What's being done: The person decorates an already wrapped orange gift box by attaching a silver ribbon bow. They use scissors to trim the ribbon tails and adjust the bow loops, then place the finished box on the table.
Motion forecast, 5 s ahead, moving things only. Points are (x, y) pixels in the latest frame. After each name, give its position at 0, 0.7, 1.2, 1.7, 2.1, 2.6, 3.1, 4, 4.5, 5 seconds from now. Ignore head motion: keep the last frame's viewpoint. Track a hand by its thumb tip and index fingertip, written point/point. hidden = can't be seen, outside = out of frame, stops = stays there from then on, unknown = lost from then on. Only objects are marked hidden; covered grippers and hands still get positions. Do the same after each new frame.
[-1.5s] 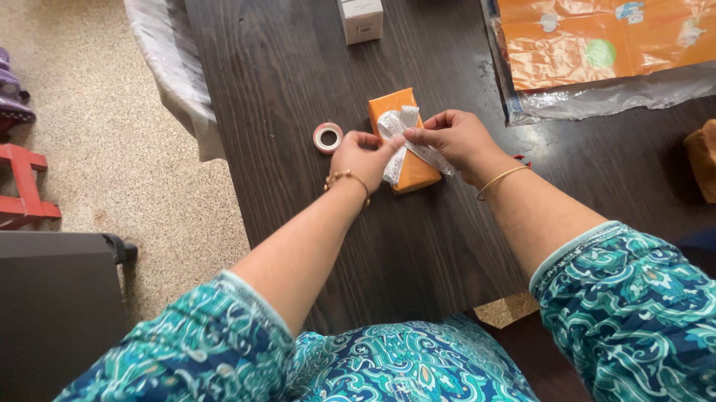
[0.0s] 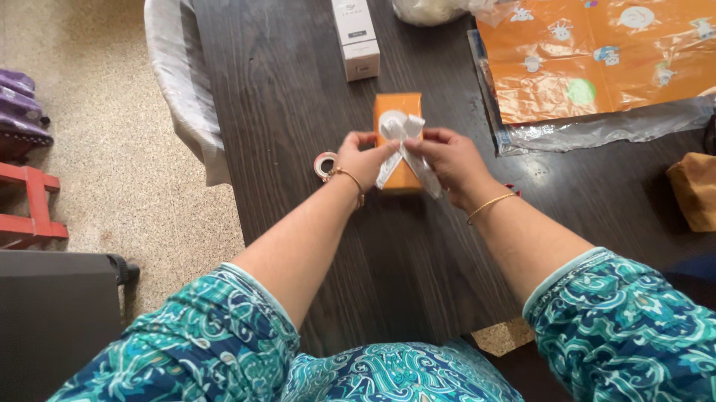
orange wrapped gift box: (399, 143) (338, 86) (328, 87) (388, 119) (393, 154) (389, 156) (390, 166) stops
silver ribbon bow: (402, 144) (299, 100) (287, 102) (389, 108) (401, 147) (389, 150) (392, 158) stops
small roll of clear tape: (327, 165) (327, 165) (327, 165) (327, 165) (327, 165) (327, 165) (336, 166) (393, 100) (405, 92) (403, 93)
left hand: (397, 144)/(376, 138) (313, 87)/(369, 92) (302, 97)/(362, 88) (380, 116)/(383, 128) (396, 151)/(374, 155) (390, 149)/(369, 158) (337, 186)/(332, 170) (383, 125)/(384, 113) (397, 112)/(396, 99) (425, 103)/(419, 74)
right hand: (410, 141)/(410, 135) (421, 76)/(411, 65) (393, 106)/(382, 100) (423, 133)/(411, 142) (407, 178)/(399, 174) (394, 157)/(415, 149) (425, 151)/(443, 139) (422, 83)/(415, 81) (428, 65)/(429, 68) (431, 61)/(432, 64)

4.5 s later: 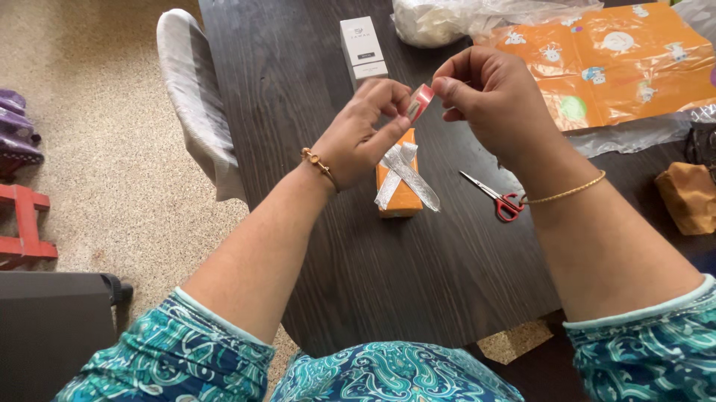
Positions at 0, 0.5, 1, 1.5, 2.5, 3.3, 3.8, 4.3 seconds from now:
small roll of clear tape: (418, 104) (417, 105) (393, 117) (383, 118) (363, 121) (388, 146) (397, 155) (398, 155)
red-handled scissors: (497, 198) (497, 198) (497, 198) (497, 198) (496, 198) (492, 150) (486, 159) (488, 158)
left hand: (409, 122)/(407, 111) (436, 114)/(428, 89) (422, 114)/(396, 123) (441, 132)/(425, 94) (373, 103)/(373, 65) (401, 131)/(416, 94) (413, 145)/(433, 106) (414, 145)/(434, 107)
right hand: (437, 81)/(437, 83) (440, 77)/(441, 80) (447, 73)/(449, 79) (463, 81)/(461, 91) (498, 213)/(515, 215) (501, 161)/(503, 200) (492, 178)/(510, 204) (492, 177)/(513, 204)

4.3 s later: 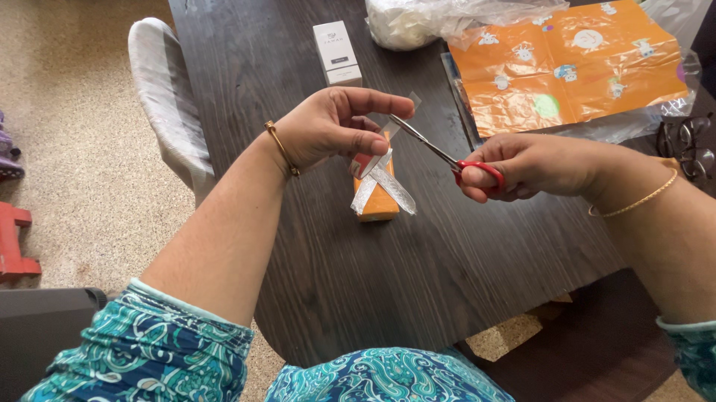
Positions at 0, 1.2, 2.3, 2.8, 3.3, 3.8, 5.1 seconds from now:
small roll of clear tape: (367, 160) (365, 161) hidden hidden (312, 182) stops
red-handled scissors: (452, 162) (466, 168) (484, 182) stops
piece of clear tape: hidden (405, 99) (341, 124) (402, 90) (417, 72) (414, 84) (409, 98)
left hand: (384, 148)/(405, 110) (384, 150)/(401, 93) (345, 153)/(300, 89) (356, 125)/(344, 22) (382, 104)/(382, 38) (402, 94)/(404, 89) (396, 87)/(400, 98)
right hand: (464, 178)/(487, 205) (473, 186)/(488, 210) (442, 145)/(438, 147) (414, 75)/(407, 83) (437, 68)/(425, 80) (429, 80)/(423, 93) (415, 107)/(412, 100)

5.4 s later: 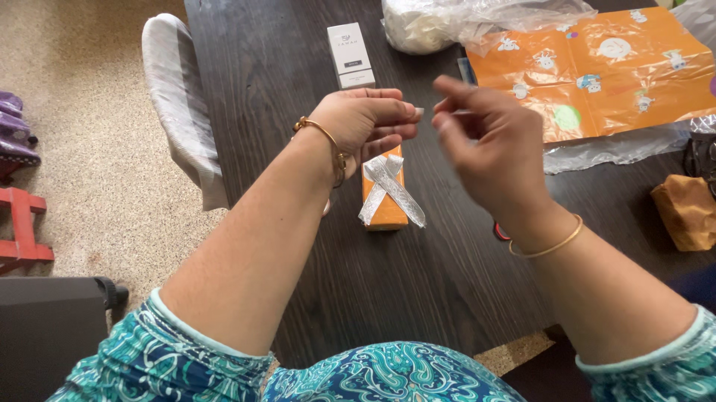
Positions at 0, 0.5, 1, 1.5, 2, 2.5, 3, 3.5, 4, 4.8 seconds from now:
silver ribbon bow: (385, 180) (385, 180) (385, 180) (385, 178) (381, 173) (378, 151) (388, 145) (391, 145) (383, 139) (393, 133)
piece of clear tape: (418, 112) (428, 108) (443, 112) (402, 159) hidden hidden hidden hidden hidden hidden
left hand: (409, 105)/(398, 94) (423, 105)/(413, 86) (376, 100)/(373, 85) (377, 182)/(373, 176) (379, 171)/(368, 167) (370, 144)/(376, 144) (380, 139)/(389, 141) (393, 141)/(393, 141) (379, 134)/(381, 136) (388, 123)/(399, 131)
right hand: (442, 111)/(438, 85) (440, 108)/(438, 114) (451, 113)/(451, 122) (412, 158)/(409, 162) (407, 156)/(401, 157) (399, 146)/(397, 151) (399, 143)/(403, 150) (395, 144)/(410, 153) (404, 144)/(401, 141) (412, 135)/(413, 126)

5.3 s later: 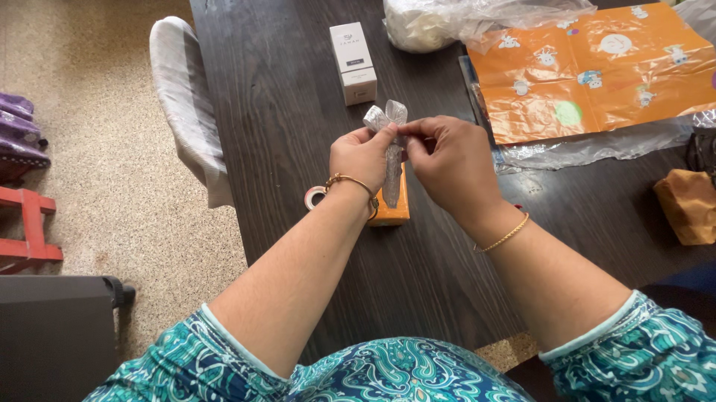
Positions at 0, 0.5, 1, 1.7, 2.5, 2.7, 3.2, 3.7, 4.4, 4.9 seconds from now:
silver ribbon bow: (394, 132) (394, 132) (396, 132) (397, 134) (412, 147) (413, 151) (401, 147) (390, 173) (384, 175) (384, 177)
left hand: (392, 124)/(400, 134) (381, 121)/(398, 129) (389, 126)/(400, 133) (388, 129)/(396, 133) (384, 116)/(426, 144) (384, 118)/(432, 149) (386, 146)/(381, 146) (382, 174)/(372, 182) (380, 176)/(368, 185) (382, 180)/(364, 186)
right hand: (411, 135)/(401, 129) (415, 138)/(406, 132) (415, 135)/(406, 129) (422, 133)/(423, 129) (411, 148)/(414, 154) (412, 153)/(414, 158) (414, 149)/(414, 157) (398, 166)/(403, 176) (389, 173)/(399, 181) (389, 175)/(402, 180)

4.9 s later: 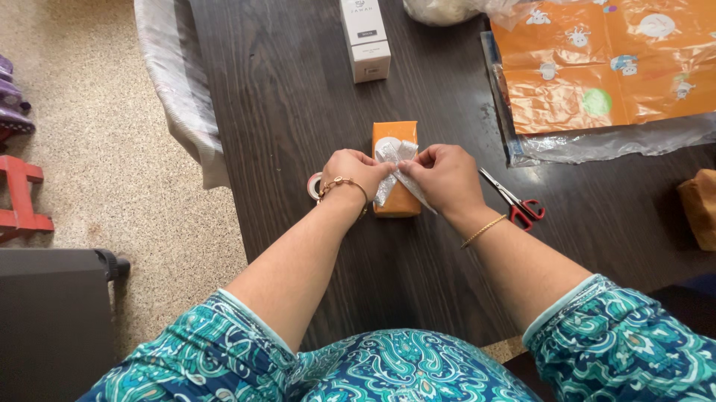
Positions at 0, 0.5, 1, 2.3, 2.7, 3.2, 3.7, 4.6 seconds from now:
orange wrapped gift box: (396, 169) (396, 169) (396, 169) (413, 150) (417, 149) (398, 105) (383, 95) (394, 89)
silver ribbon bow: (396, 165) (396, 166) (397, 163) (424, 137) (424, 140) (391, 92) (382, 85) (400, 77)
left hand: (394, 168)/(374, 174) (394, 170)/(371, 173) (399, 165)/(364, 164) (381, 136)/(394, 144) (397, 161)/(398, 149) (356, 97)/(413, 107) (339, 90)/(400, 91) (349, 85)/(395, 84)
right hand: (402, 164)/(415, 169) (401, 164)/(421, 167) (399, 166)/(426, 167) (439, 154)/(410, 166) (429, 167)/(418, 161) (432, 142)/(419, 116) (444, 129)/(439, 118) (421, 192)/(427, 180)

